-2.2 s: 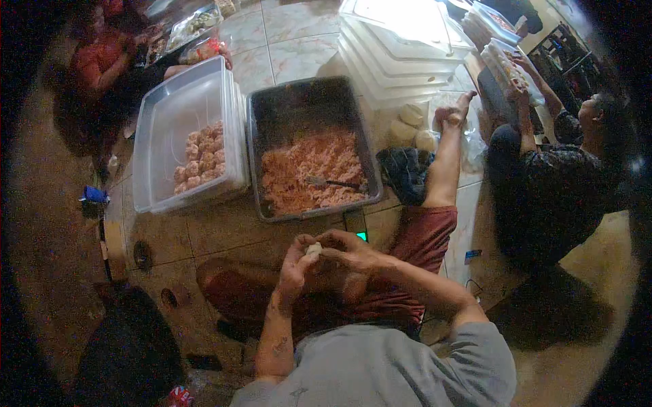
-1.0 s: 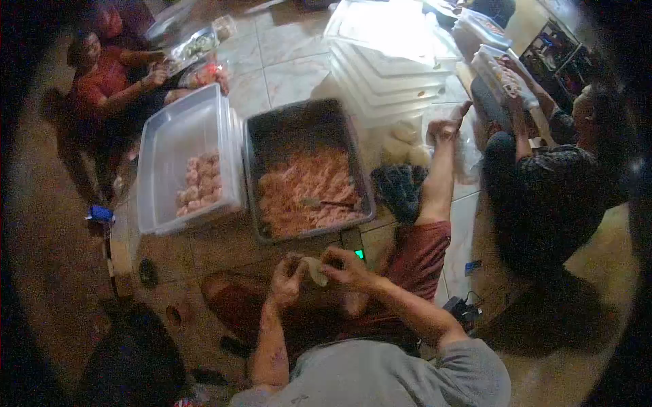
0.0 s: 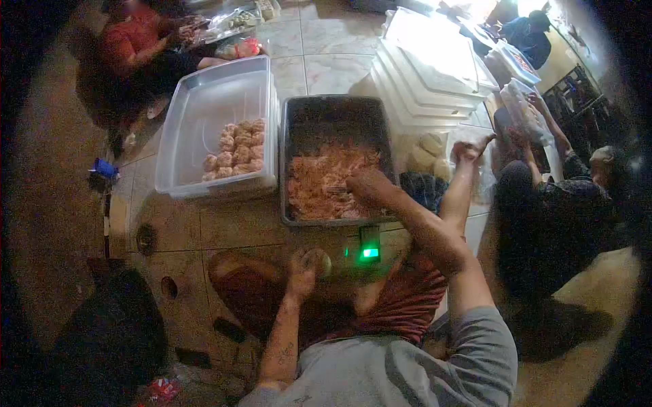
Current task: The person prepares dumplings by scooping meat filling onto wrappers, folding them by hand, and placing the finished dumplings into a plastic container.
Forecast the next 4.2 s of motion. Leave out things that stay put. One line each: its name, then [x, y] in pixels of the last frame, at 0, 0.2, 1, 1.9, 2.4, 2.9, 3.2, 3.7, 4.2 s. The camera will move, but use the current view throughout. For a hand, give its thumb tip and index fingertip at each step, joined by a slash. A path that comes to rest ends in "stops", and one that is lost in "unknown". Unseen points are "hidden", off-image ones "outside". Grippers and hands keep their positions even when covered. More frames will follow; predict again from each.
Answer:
metal fork with dark handle: [343, 184] [341, 170] [316, 168] [340, 171] [347, 232] [355, 248] [351, 251] [360, 186] [372, 180]
dumpling wrapper with meat filling: [319, 264] [292, 221] [319, 251] [330, 251] [328, 219] [321, 242] [321, 250] [333, 264] [332, 249]
left hand: [323, 256]/[324, 253] [299, 209]/[291, 211] [309, 242]/[304, 242] [304, 238]/[330, 236] [296, 205]/[330, 199] [291, 224]/[319, 226] [299, 224]/[328, 222] [321, 247]/[335, 253] [321, 228]/[337, 231]
right hand: [357, 191]/[356, 187] [354, 172]/[345, 163] [336, 165]/[330, 163] [347, 184]/[340, 174] [365, 244]/[362, 232] [373, 263]/[372, 250] [371, 262]/[368, 250] [371, 190]/[366, 183] [379, 186]/[373, 177]

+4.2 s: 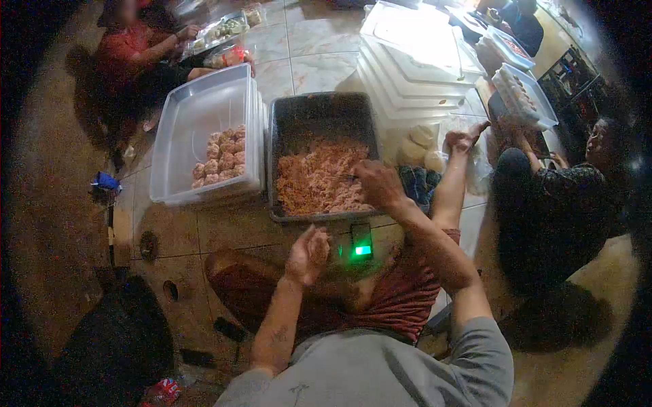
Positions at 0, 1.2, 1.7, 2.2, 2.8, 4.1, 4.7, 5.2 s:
metal fork with dark handle: [356, 177] [330, 236] [322, 222] [336, 235] [354, 228] hidden [351, 232] [337, 226]
dumpling wrapper with meat filling: [319, 247] [306, 242] [315, 247] [310, 223] [298, 219] [318, 241] [301, 232] [315, 235]
left hand: [307, 227]/[323, 229] [281, 221]/[312, 215] [289, 222]/[319, 218] [323, 228]/[322, 211] [308, 227]/[310, 210] [332, 234]/[325, 228] [301, 234]/[302, 221] [328, 238]/[314, 232]
right hand: [362, 182]/[355, 173] [353, 254]/[345, 240] [325, 250]/[323, 238] [342, 243]/[335, 235] [356, 242]/[351, 232] [345, 268]/[337, 252] [367, 251]/[365, 240] [355, 237]/[356, 230]

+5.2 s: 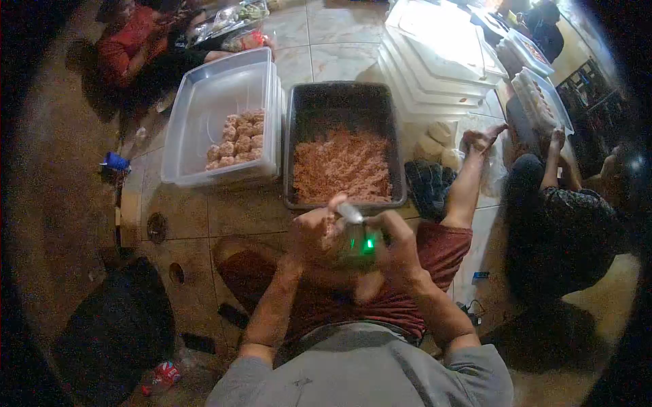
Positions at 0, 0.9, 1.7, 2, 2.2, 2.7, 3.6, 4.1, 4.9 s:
metal fork with dark handle: [356, 217] [347, 219] [375, 186] [370, 168] [350, 158] [335, 167] [356, 173] [371, 191] [349, 230]
dumpling wrapper with meat filling: [330, 225] [316, 226] [209, 134] [217, 140] stops
dumpling wrapper with meat filling: hidden hidden hidden hidden hidden hidden [317, 238] [341, 233] [329, 228]
left hand: [343, 228]/[330, 221] [339, 226]/[331, 223] [218, 131]/[210, 130] [211, 121]/[214, 135] [215, 139]/[209, 134] [331, 246]/[325, 240] [307, 227]/[308, 219] [320, 217]/[342, 219] [292, 209]/[335, 206]
right hand: [373, 229]/[375, 222] [371, 237]/[368, 229] [394, 202]/[394, 194] [389, 182]/[388, 175] [369, 159]/[365, 151] [342, 164]/[337, 157] [364, 174]/[363, 168] [378, 196]/[379, 191] [368, 244]/[360, 229]

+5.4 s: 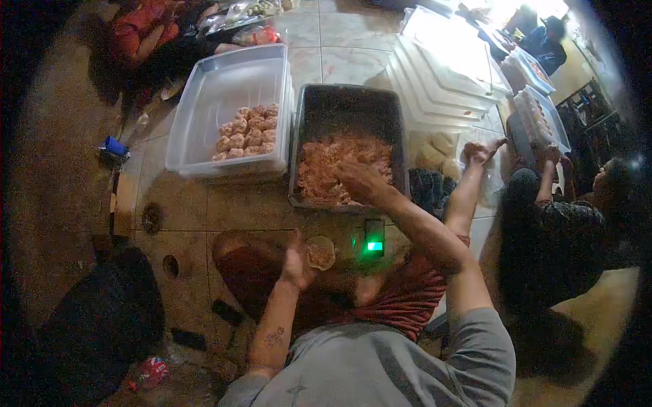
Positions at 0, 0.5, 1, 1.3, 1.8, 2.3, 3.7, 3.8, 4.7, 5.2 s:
metal fork with dark handle: [337, 174] [357, 216] [348, 238] [352, 217] [340, 223] [353, 234] [344, 238] [345, 235] [362, 208] [382, 207]
dumpling wrapper with meat filling: [320, 252] [342, 233] [324, 228] [341, 238] [323, 224] [323, 227] [327, 232] [324, 225] [270, 204] [228, 113]
left hand: [292, 228]/[323, 236] [313, 198]/[357, 211] [299, 210]/[331, 203] [309, 207]/[342, 211] [326, 216]/[329, 209] [342, 226]/[329, 215] [351, 236]/[334, 228] [342, 226]/[327, 224] [282, 211]/[276, 186] [240, 98]/[229, 109]
right hand: [347, 177]/[341, 171] [380, 222]/[370, 214] [370, 254]/[367, 240] [348, 239]/[347, 227] [354, 239]/[348, 230] [355, 245]/[351, 233] [370, 246]/[363, 237] [371, 245]/[363, 237] [379, 226]/[376, 217] [397, 221]/[395, 214]

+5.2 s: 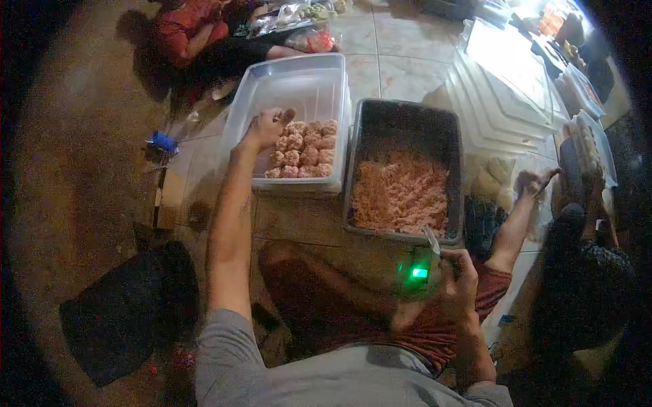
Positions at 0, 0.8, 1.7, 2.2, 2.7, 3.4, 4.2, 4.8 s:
metal fork with dark handle: [434, 244] [394, 180] [388, 174] [416, 237] [412, 270] [416, 267] [400, 254] [416, 257]
dumpling wrapper with meat filling: hidden hidden [383, 268] [387, 246] [387, 252] [389, 268] [378, 280] [378, 258]
left hand: [295, 112]/[284, 121] [382, 266]/[375, 260] [384, 268]/[379, 260] [369, 240]/[385, 228] [347, 228]/[387, 228] [369, 230]/[404, 243] [380, 265]/[397, 262] [379, 250]/[382, 249]
right hand: [447, 261]/[446, 254] [399, 179]/[398, 171] [391, 174]/[391, 170] [435, 249]/[432, 237] [423, 288]/[426, 274] [429, 285]/[428, 273] [399, 269]/[398, 258] [423, 274]/[418, 265]

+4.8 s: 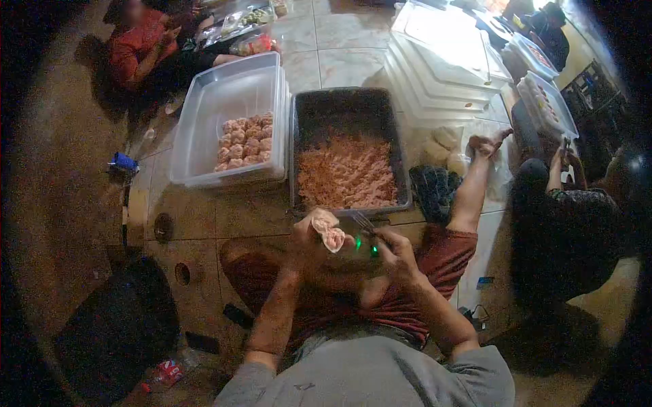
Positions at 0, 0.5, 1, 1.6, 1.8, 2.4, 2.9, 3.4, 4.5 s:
metal fork with dark handle: [366, 225] [363, 244] [361, 245] [362, 237] [363, 234] [351, 244] [357, 232] [386, 219] [336, 146]
dumpling wrapper with meat filling: [328, 231] [318, 231] [312, 236] [328, 239] [314, 232] [326, 242] [320, 237] [197, 150] [208, 168]
left hand: [326, 222]/[331, 223] [329, 226]/[324, 226] [334, 243]/[325, 220] [350, 244]/[335, 229] [341, 237]/[325, 225] [347, 241]/[337, 235] [346, 235]/[338, 226] [215, 150]/[207, 141] [231, 203]/[225, 185]
right hand: [376, 241]/[370, 233] [371, 262]/[366, 250] [371, 261]/[363, 250] [350, 265]/[346, 250] [373, 254]/[373, 240] [377, 259]/[376, 248] [375, 256]/[375, 245] [401, 235]/[399, 229] [344, 152]/[338, 143]

